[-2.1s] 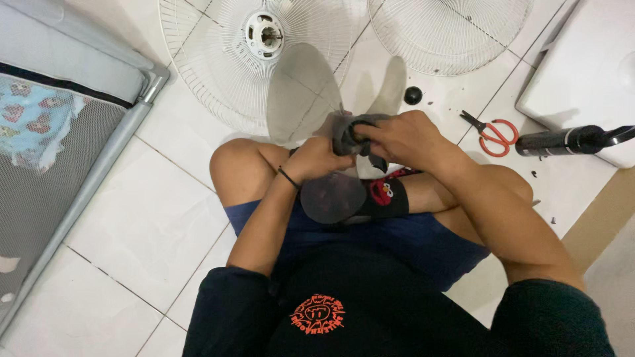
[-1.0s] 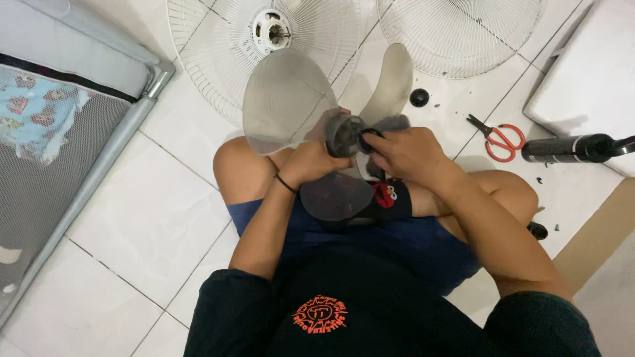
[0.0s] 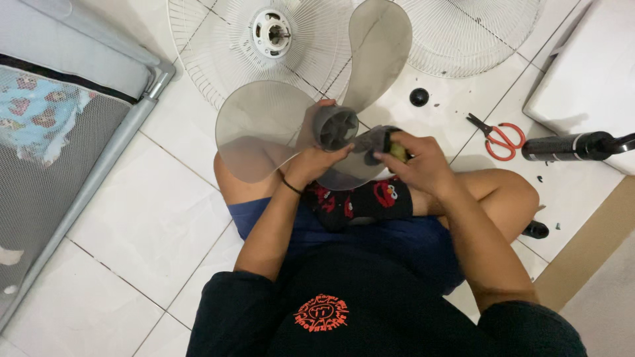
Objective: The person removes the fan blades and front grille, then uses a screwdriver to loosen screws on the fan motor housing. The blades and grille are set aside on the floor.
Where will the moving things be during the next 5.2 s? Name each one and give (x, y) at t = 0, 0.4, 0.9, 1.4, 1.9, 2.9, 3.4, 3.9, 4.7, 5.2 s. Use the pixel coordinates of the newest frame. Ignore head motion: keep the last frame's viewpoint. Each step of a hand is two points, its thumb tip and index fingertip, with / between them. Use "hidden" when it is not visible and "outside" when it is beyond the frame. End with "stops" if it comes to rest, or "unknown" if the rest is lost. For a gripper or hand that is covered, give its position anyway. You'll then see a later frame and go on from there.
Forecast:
translucent gray three-blade fan propeller: (334, 128) (340, 121) (326, 100) (343, 127) (345, 121) (328, 108) (331, 106) (341, 119) (347, 129) (338, 117)
gray and yellow cleaning cloth: (379, 144) (355, 129) (368, 126) (359, 133) (363, 127) (390, 156) (395, 146) (354, 146) (358, 147) (379, 165)
left hand: (352, 149)/(332, 103) (353, 140)/(339, 96) (346, 120)/(321, 72) (354, 146)/(353, 102) (343, 139)/(348, 102) (347, 129)/(351, 112) (354, 128)/(353, 106) (347, 141)/(346, 92) (360, 146)/(352, 101) (359, 135)/(334, 95)
right hand: (377, 157)/(382, 145) (362, 151)/(358, 133) (379, 148)/(374, 143) (361, 164)/(356, 147) (351, 157)/(346, 141) (407, 151)/(403, 146) (384, 147)/(391, 134) (357, 150)/(351, 137) (352, 163)/(354, 151) (378, 165)/(382, 153)

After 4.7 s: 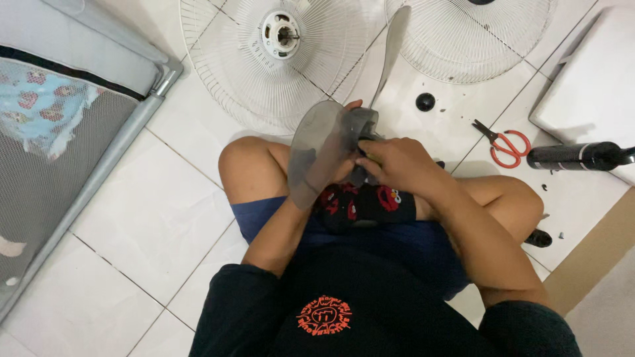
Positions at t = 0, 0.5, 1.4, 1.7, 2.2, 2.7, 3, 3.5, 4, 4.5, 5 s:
translucent gray three-blade fan propeller: (354, 129) (346, 116) (315, 104) (315, 106) (327, 103) (360, 109) (389, 114) (369, 106) (331, 89) (361, 101) (379, 121)
gray and yellow cleaning cloth: (365, 147) (386, 165) (431, 137) (442, 132) (434, 126) (422, 131) (399, 168) (401, 154) (419, 124) (439, 107) (453, 92)
left hand: (368, 146)/(361, 101) (366, 136)/(343, 94) (339, 124)/(333, 94) (335, 120)/(332, 104) (329, 107)/(342, 97) (369, 117)/(381, 109) (402, 126)/(393, 96) (383, 117)/(374, 109) (348, 87)/(350, 79) (426, 202)/(412, 156) (398, 124)/(390, 108)
right hand: (359, 162)/(361, 151) (385, 165)/(389, 153) (455, 129)/(471, 122) (457, 134)/(503, 118) (440, 118)/(445, 114) (467, 123)/(449, 114) (417, 153)/(412, 138) (408, 145)/(404, 142) (451, 127)/(444, 116) (475, 101)/(470, 94) (501, 92)/(493, 86)

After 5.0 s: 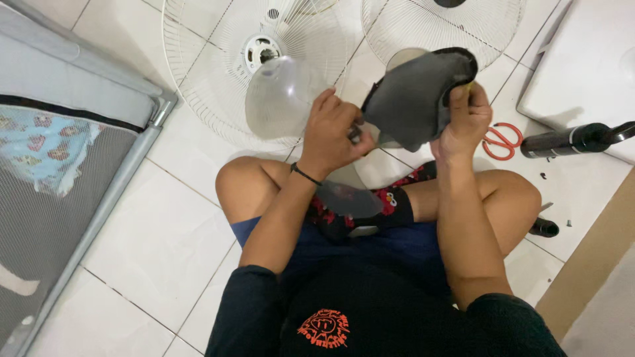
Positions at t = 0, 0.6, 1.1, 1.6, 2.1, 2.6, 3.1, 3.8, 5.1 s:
translucent gray three-blade fan propeller: (349, 132) (347, 156) (359, 151) (346, 145) (319, 147) (150, 179) (131, 211) (159, 211) (165, 212)
gray and yellow cleaning cloth: (417, 97) (531, 79) (422, 44) (357, 117) (389, 114) (346, 141) (326, 156) (326, 151) (345, 137)
white rear fan grille with motor body: (260, 58) (260, 58) (260, 58) (260, 58) (260, 58) (260, 58) (260, 58) (260, 58) (253, 77)
left hand: (368, 132)/(358, 119) (348, 127)/(337, 127) (378, 170)/(362, 125) (364, 155)/(329, 112) (342, 165)/(320, 122) (147, 188)/(121, 178) (155, 217)/(122, 218) (170, 217)/(155, 205) (242, 139)/(237, 129)
right hand: (459, 91)/(453, 87) (495, 67)/(477, 46) (374, 89)/(351, 54) (364, 121)/(365, 129) (437, 89)/(430, 84) (432, 108)/(421, 95) (415, 98)/(399, 89) (417, 98)/(401, 89) (319, 109)/(339, 76)

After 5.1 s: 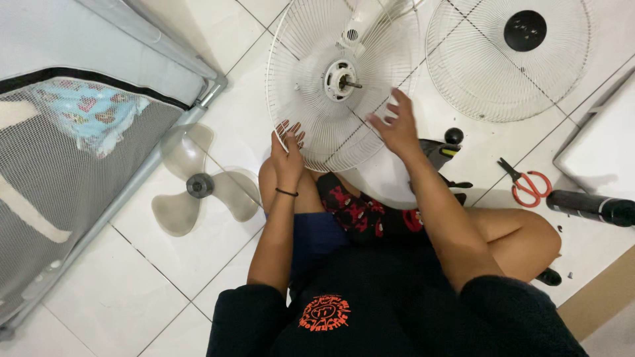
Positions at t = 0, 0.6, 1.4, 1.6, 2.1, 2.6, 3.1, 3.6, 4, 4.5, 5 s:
white rear fan grille with motor body: (340, 79) (342, 76) (344, 80) (345, 80) (343, 79) (344, 78) (343, 56) (340, 38) stops
white plastic lock nut: (343, 81) (349, 81) (351, 83) (350, 83) (348, 84) (348, 81) (342, 65) (336, 48) (338, 44) stops
left hand: (290, 133)/(287, 123) (301, 150)/(286, 119) (301, 152)/(288, 119) (302, 152)/(289, 120) (303, 151)/(290, 119) (301, 151)/(286, 116) (277, 112)/(263, 89) (280, 93)/(279, 80) stops
right hand: (370, 119)/(396, 90) (337, 94)/(349, 67) (341, 97)/(359, 72) (339, 99)/(357, 68) (339, 98)/(350, 69) (349, 107)/(363, 65) (343, 84)/(342, 54) (331, 64)/(344, 36) (323, 60)/(348, 38) (322, 40)/(350, 44) (325, 44)/(352, 40)

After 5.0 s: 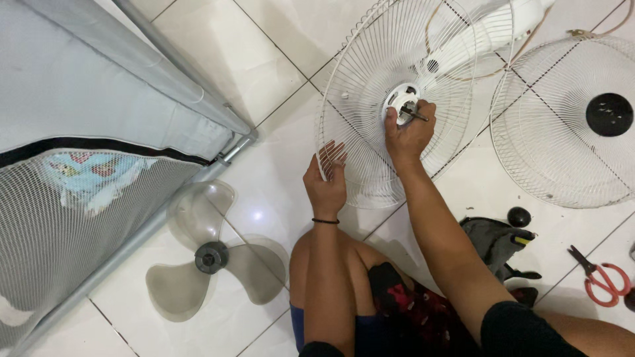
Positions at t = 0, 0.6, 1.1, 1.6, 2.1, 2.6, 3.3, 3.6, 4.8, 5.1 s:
white rear fan grille with motor body: (405, 99) (404, 99) (405, 112) (387, 110) (393, 112) stops
white plastic lock nut: (406, 109) (404, 109) (407, 118) (390, 121) (393, 120) stops
left hand: (336, 162)/(333, 145) (335, 162)/(333, 145) (328, 172)/(330, 151) (313, 166)/(299, 165) (307, 163)/(305, 162) stops
right hand: (387, 107)/(416, 104) (389, 109)/(414, 100) (390, 126)/(416, 103) (369, 130)/(402, 108) (380, 135)/(400, 103) (375, 137)/(410, 106) (380, 135)/(392, 101) (375, 132)/(407, 102) (374, 128)/(405, 104) (379, 136)/(394, 103)

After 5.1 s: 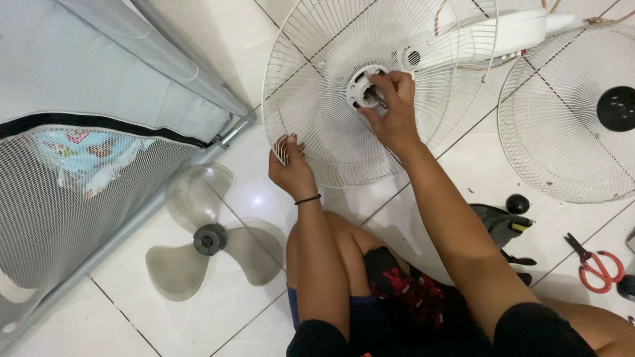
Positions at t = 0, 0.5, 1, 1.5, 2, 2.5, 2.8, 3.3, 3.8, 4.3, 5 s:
right hand: (358, 112)/(371, 76) (351, 101)/(382, 80) (360, 113)/(375, 72) (354, 106)/(380, 82) (355, 110)/(385, 75) (362, 113)/(366, 79) (355, 110)/(386, 79) (360, 113)/(370, 76) (348, 103)/(379, 85) (362, 113)/(362, 81) (355, 112)/(369, 75)

